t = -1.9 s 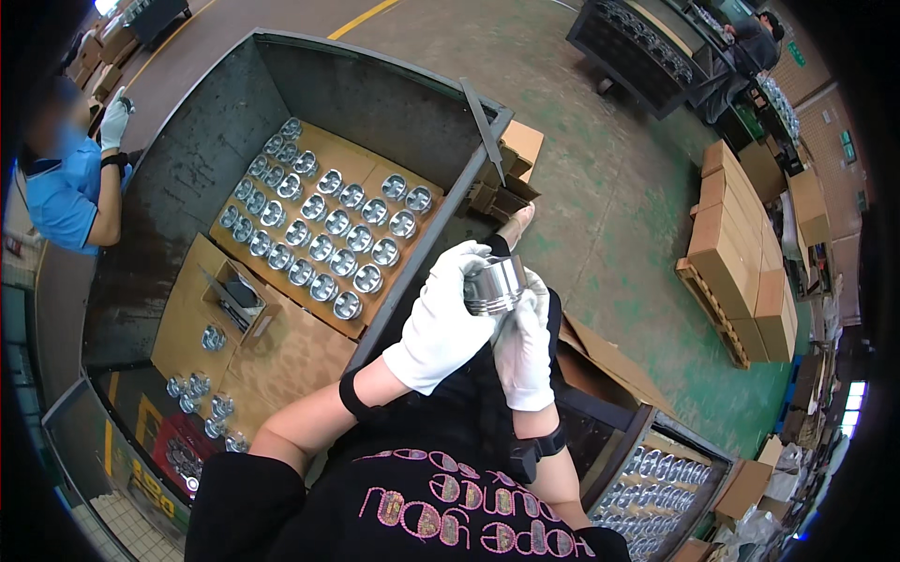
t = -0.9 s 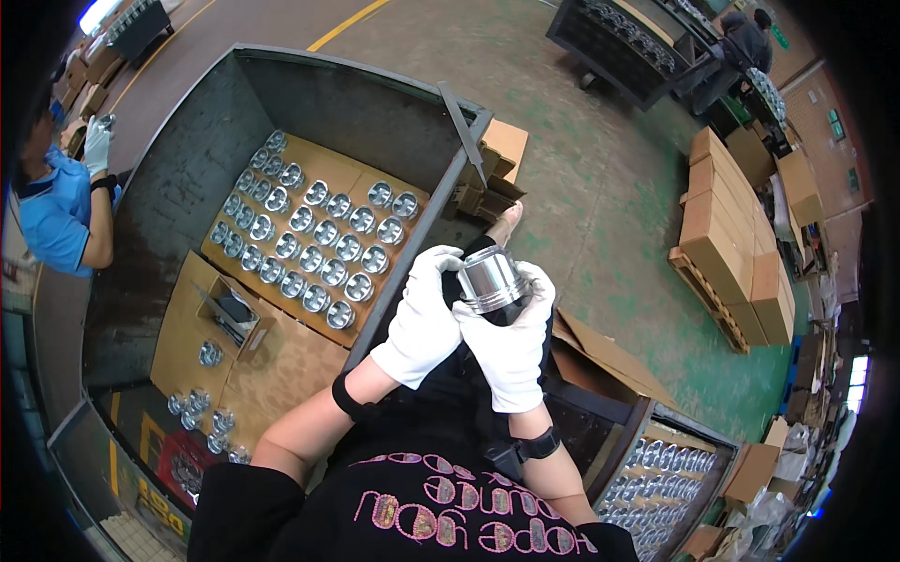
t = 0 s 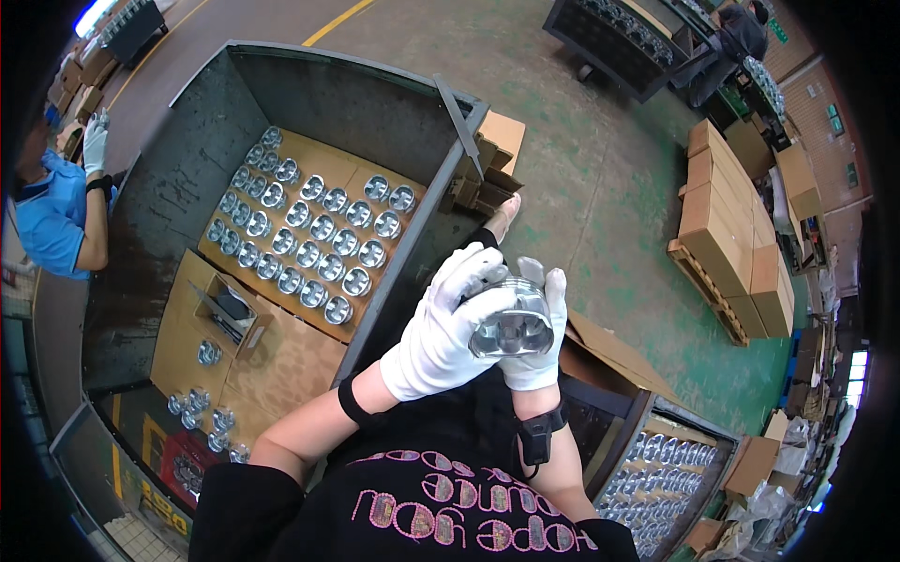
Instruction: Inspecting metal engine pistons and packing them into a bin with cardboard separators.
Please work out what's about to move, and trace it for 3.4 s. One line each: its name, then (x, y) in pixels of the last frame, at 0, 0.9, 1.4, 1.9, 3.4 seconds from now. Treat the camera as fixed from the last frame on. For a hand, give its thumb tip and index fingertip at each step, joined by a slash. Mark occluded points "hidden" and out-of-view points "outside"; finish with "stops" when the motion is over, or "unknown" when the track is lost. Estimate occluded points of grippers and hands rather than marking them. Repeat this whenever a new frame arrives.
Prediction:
silver engine piston: (509, 320) (477, 289) (474, 280) (322, 180) (342, 181)
left hand: (501, 333)/(517, 294) (488, 320)/(458, 252) (487, 312)/(458, 246) (346, 192)/(334, 186) (263, 411)/(257, 413)
right hand: (560, 274)/(511, 261) (526, 258)/(476, 254) (508, 245)/(455, 238) (397, 227)/(398, 201) (370, 249)/(377, 249)

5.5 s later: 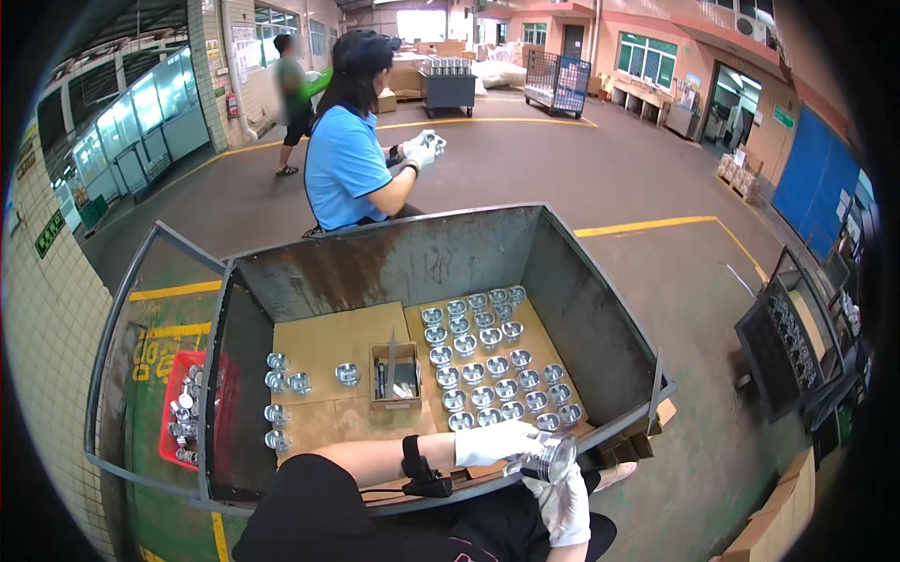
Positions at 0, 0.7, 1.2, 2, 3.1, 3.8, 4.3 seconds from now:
silver engine piston: (550, 458) (581, 459) (583, 464) (573, 467) (551, 502) (560, 475) (534, 490)
left hand: (543, 448)/(547, 455) (579, 468)/(573, 460) (589, 478)/(580, 471) (582, 500)/(583, 482) (588, 492)/(591, 484) (578, 492)/(592, 454) (586, 467)/(584, 464)
right hand: (573, 469)/(556, 442) (604, 470)/(608, 451) (606, 483)/(616, 465) (605, 486)/(612, 479) (600, 493)/(599, 484) (607, 487)/(580, 465) (586, 488)/(590, 472)

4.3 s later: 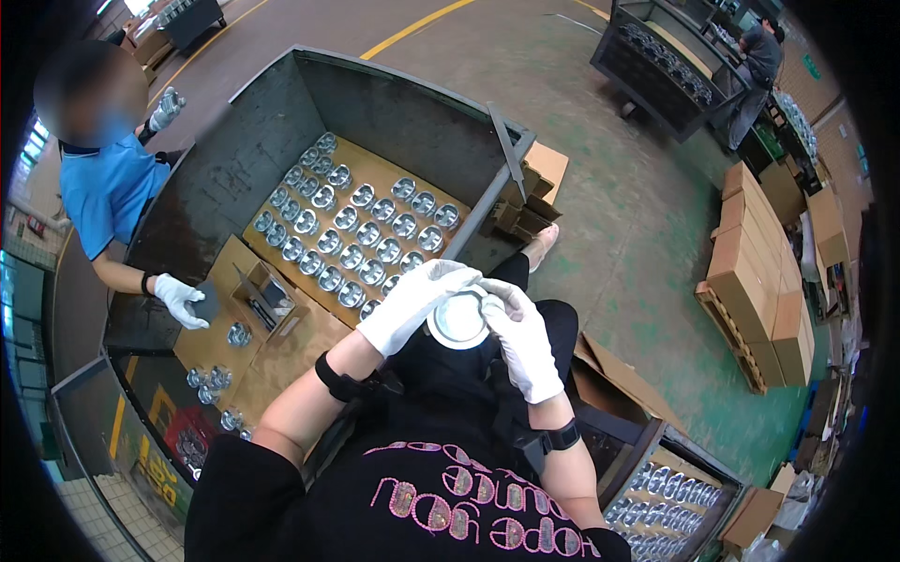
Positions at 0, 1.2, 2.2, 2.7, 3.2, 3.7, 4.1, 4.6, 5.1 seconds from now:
silver engine piston: (458, 316) (489, 284) (480, 277) (484, 286) (506, 271) (506, 265) (482, 278) (509, 311) (503, 302)
left hand: (466, 280)/(469, 275) (490, 313)/(471, 269) (476, 311)/(467, 264) (470, 312)/(460, 276) (461, 296)/(457, 253) (453, 293)/(454, 266) (473, 295)/(458, 252) (505, 339)/(497, 277) (505, 332)/(492, 269)
right hand: (481, 304)/(479, 281) (525, 279)/(487, 269) (531, 279)/(483, 264) (482, 302)/(505, 266) (474, 297)/(527, 267) (474, 285)/(535, 263) (521, 284)/(501, 252) (537, 272)/(496, 262) (515, 282)/(493, 273)

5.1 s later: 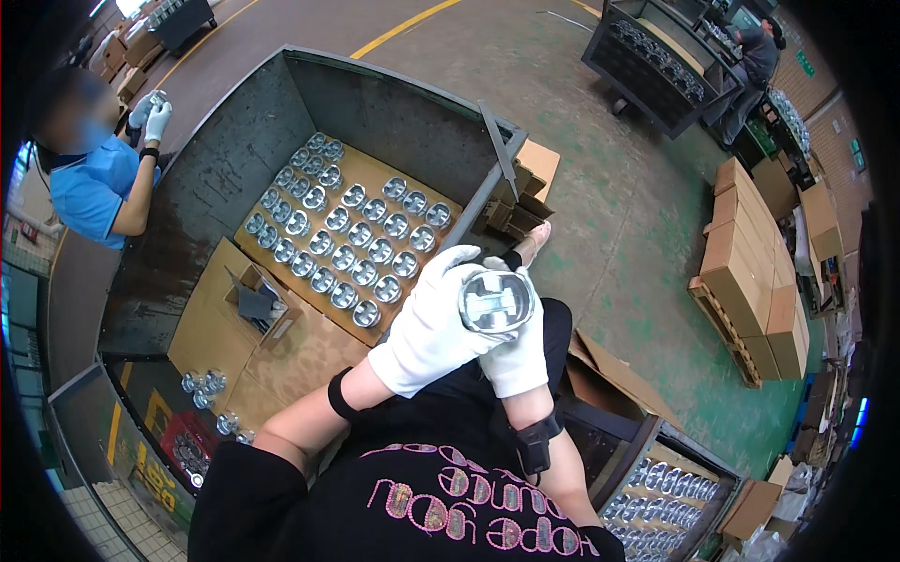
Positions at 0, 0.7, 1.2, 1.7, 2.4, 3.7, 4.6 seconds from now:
silver engine piston: (495, 302) (337, 201) (358, 177) (373, 178) stops
silver engine piston: hidden hidden hidden hidden (254, 438) (423, 255) (522, 302)
left hand: (498, 332)/(484, 270) (353, 219)/(346, 208) (364, 185)/(349, 179) (376, 199)/(361, 194) (255, 429)/(244, 436) (382, 269)/(398, 261) (480, 296)/(493, 307)
right hand: (507, 281)/(485, 273) (439, 226)/(440, 207) (417, 229)/(414, 217) (427, 228)/(420, 217) (462, 203)/(454, 199) (481, 276)/(467, 254) (533, 319)/(548, 297)

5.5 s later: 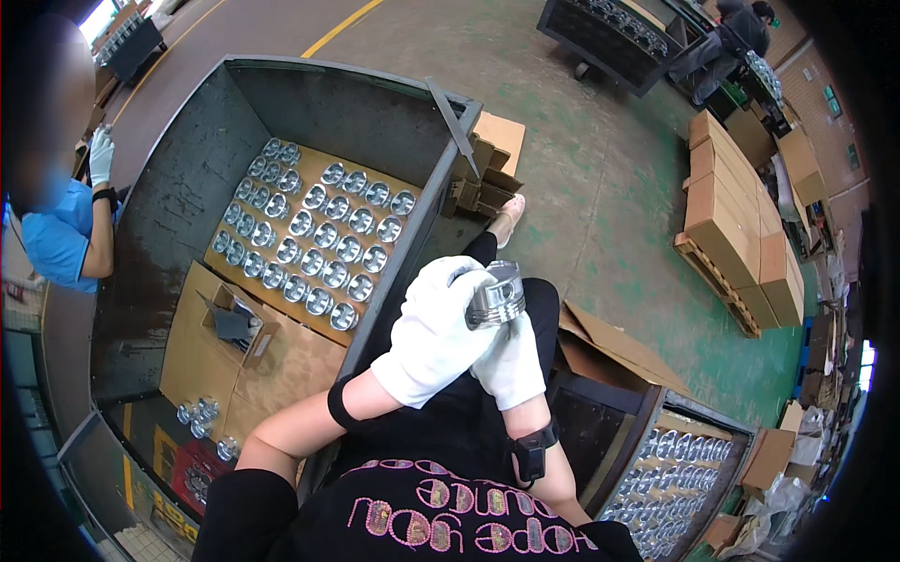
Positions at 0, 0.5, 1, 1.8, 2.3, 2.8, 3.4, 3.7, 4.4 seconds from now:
silver engine piston: (494, 295) (483, 290) (484, 286) (492, 280) (500, 278) (485, 281) (463, 291) (464, 291) (488, 316)
left hand: (491, 318)/(486, 281) (481, 314)/(469, 265) (476, 311)/(464, 265) (456, 302)/(455, 265) (454, 295)/(446, 263) (448, 276)/(446, 255) (437, 258)/(449, 254) (433, 270)/(433, 258) (494, 343)/(473, 283)
right hand: (517, 293)/(486, 277) (492, 311)/(520, 272) (526, 283)/(481, 269) (458, 304)/(520, 271) (464, 296)/(528, 276) (458, 300)/(511, 279) (434, 316)/(484, 286) (482, 300)/(482, 271) (498, 295)/(471, 283)

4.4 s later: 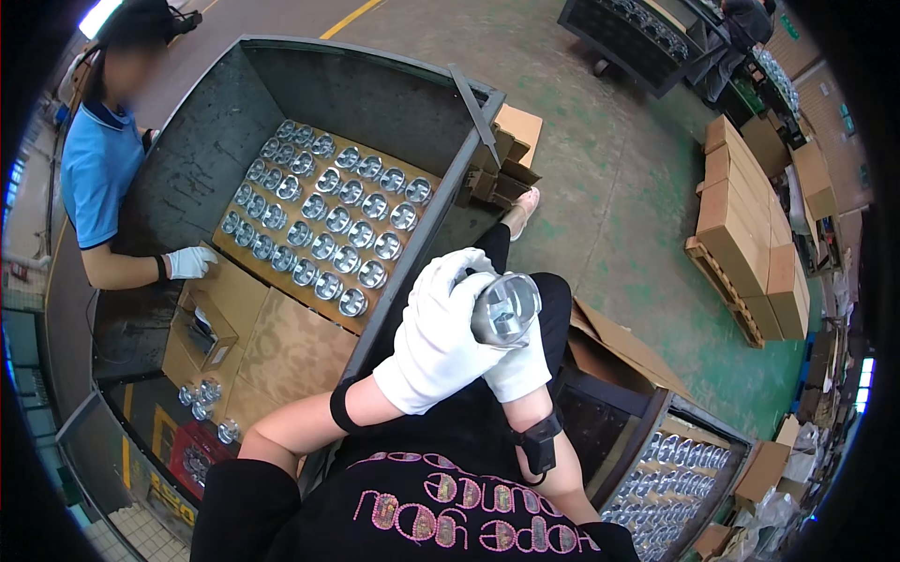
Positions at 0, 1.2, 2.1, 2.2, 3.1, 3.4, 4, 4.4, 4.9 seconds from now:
silver engine piston: (505, 309) (271, 270) (289, 360) stops
yellow separator sheet: hidden hidden (670, 380) (670, 380) (634, 365) (625, 364) (622, 348) (661, 365) (726, 454)
left hand: (510, 338)/(494, 275) (294, 281)/(263, 266) (307, 250)/(299, 239) (340, 245)/(335, 232) (590, 344)/(597, 352) (584, 347)/(591, 351) (563, 309)/(562, 317) (608, 327)/(615, 336) (662, 377)/(672, 394)
right hand: (516, 289)/(489, 275) (434, 269)/(417, 255) (639, 362)/(628, 373) (648, 368)/(633, 375) (619, 374)/(611, 368) (655, 374)/(637, 369) (654, 359)/(647, 366) (724, 386)/(718, 389) unknown

